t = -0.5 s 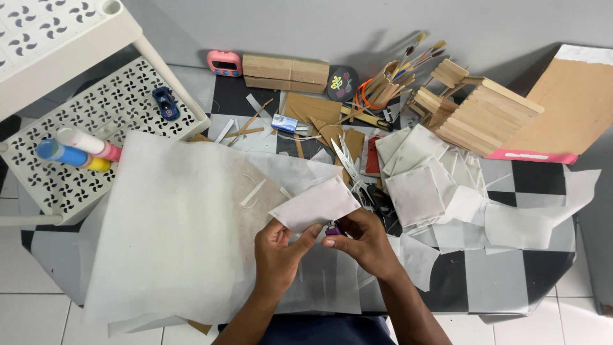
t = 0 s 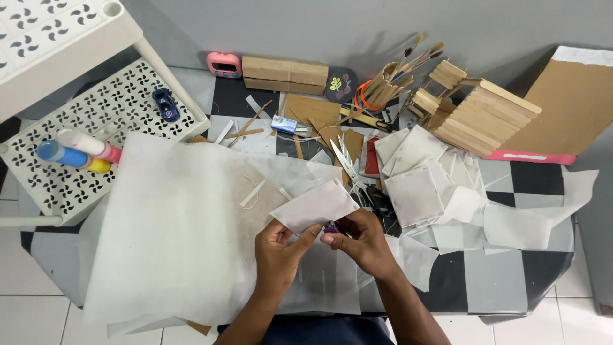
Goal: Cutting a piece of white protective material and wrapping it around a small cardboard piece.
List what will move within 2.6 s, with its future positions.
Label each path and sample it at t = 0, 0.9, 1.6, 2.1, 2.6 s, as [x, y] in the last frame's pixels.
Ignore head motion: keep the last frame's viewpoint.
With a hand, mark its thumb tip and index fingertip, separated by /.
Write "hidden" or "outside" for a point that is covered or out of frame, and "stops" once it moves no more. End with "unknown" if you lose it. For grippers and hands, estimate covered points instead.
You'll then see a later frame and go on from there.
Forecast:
small cardboard piece wrapped in white material: [315, 205] [308, 221] [307, 212] [312, 196] [303, 197]
small purple stapler: [331, 228] [362, 226] [347, 222] [351, 218] [337, 222]
left hand: [318, 229]/[309, 212] [292, 233]/[294, 233] [307, 216]/[303, 216] [318, 221]/[314, 208] [308, 219]/[302, 208]
right hand: [321, 236]/[331, 234] [329, 223]/[337, 215] [312, 224]/[324, 224] [327, 213]/[332, 224] [322, 231]/[319, 202]

